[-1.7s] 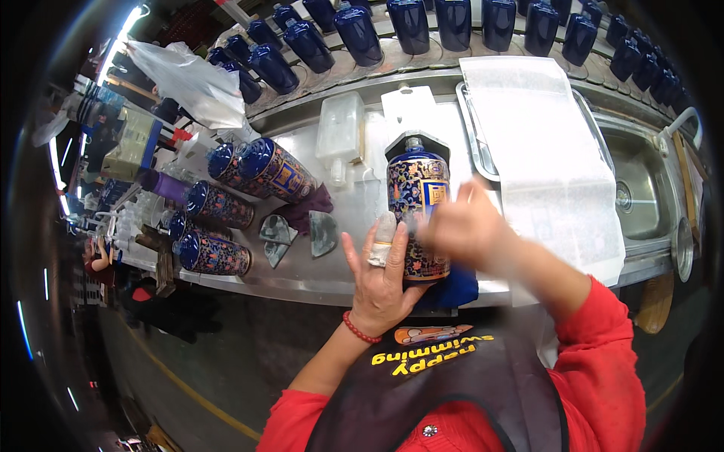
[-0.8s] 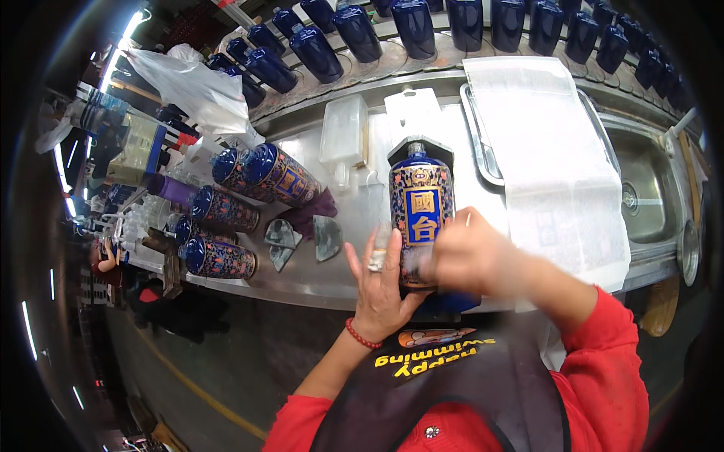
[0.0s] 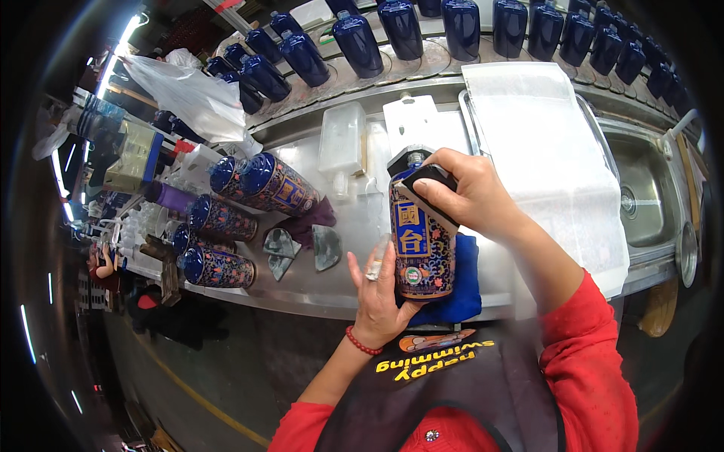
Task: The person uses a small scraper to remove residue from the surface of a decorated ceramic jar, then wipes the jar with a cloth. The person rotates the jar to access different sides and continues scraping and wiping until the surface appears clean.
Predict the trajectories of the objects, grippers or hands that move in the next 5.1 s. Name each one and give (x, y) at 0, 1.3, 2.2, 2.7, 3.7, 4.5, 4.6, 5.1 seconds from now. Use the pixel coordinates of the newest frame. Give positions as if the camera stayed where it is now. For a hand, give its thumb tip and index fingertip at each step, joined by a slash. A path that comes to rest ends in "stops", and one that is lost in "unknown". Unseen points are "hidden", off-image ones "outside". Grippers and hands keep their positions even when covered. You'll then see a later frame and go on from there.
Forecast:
small black scraper: (428, 190) (421, 225) (460, 259) (456, 258) (458, 257) (426, 269) (425, 164) (426, 310)
left hand: (433, 296)/(389, 241) (437, 294)/(390, 233) (428, 296)/(405, 253) (414, 297)/(426, 288) (418, 311)/(423, 291) (432, 293)/(395, 242) stops
right hand: (434, 165)/(442, 161) (434, 247)/(436, 239) (459, 257)/(460, 250) (453, 253)/(455, 246) (455, 251)/(455, 246) (432, 274)/(427, 264) (420, 207)/(426, 196) (438, 307)/(431, 303)

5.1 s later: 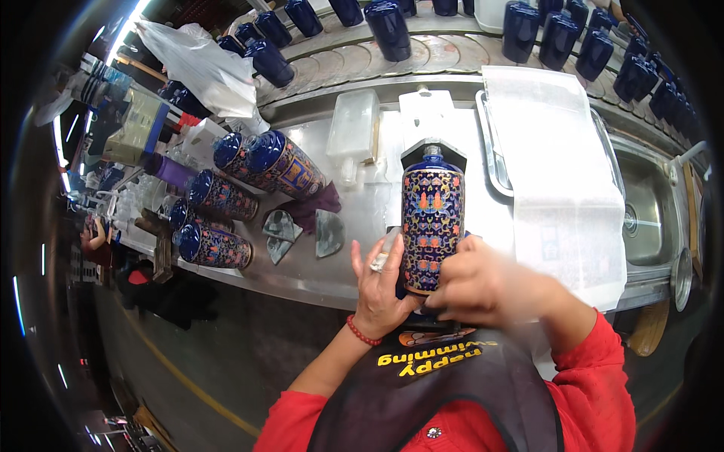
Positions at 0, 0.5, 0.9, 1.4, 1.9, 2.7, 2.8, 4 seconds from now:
small black scraper: (432, 306) (496, 233) (509, 251) (508, 251) (483, 224) (499, 229) (498, 230) (439, 306)
left hand: (435, 293)/(399, 236) (431, 259)/(426, 182) (452, 327)/(463, 279) (441, 242)/(453, 198) (436, 277)/(447, 235) (437, 258)/(441, 223) (436, 254)/(439, 221) (422, 300)/(401, 243)
right hand: (444, 304)/(438, 300) (496, 238)/(496, 233) (508, 248)/(510, 242) (505, 248)/(506, 245) (485, 232)/(487, 223) (494, 228)/(495, 222) (494, 229)/(496, 224) (449, 293)/(449, 280)

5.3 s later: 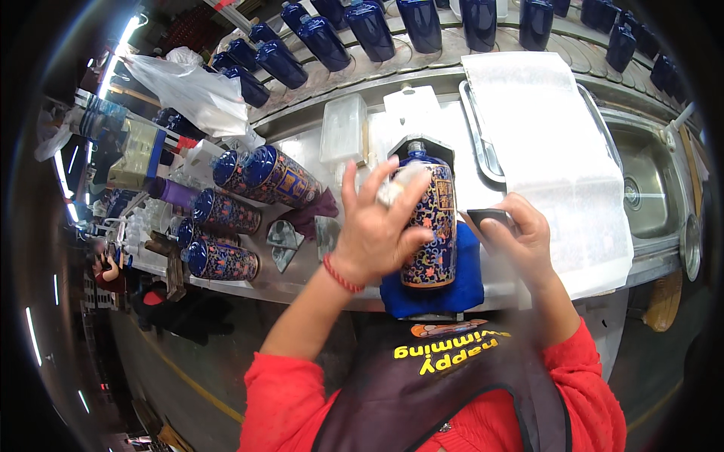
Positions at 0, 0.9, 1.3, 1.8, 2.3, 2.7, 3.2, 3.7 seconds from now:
small black scraper: (486, 223) (441, 146) (463, 142) (468, 174) (469, 182) (438, 194) (474, 196) (480, 199)
left hand: (437, 243)/(424, 179) (443, 288)/(425, 242) (437, 287)/(412, 242) (439, 283)/(411, 237) (436, 288)/(397, 233) (435, 284)/(399, 233) (415, 292)/(387, 213) (447, 303)/(455, 249)
right hand: (482, 226)/(486, 221) (431, 157)/(438, 151) (449, 146)/(450, 124) (456, 170)/(456, 155) (464, 174)/(466, 158) (440, 173)/(440, 155) (472, 181)/(470, 167) (476, 188)/(477, 175)

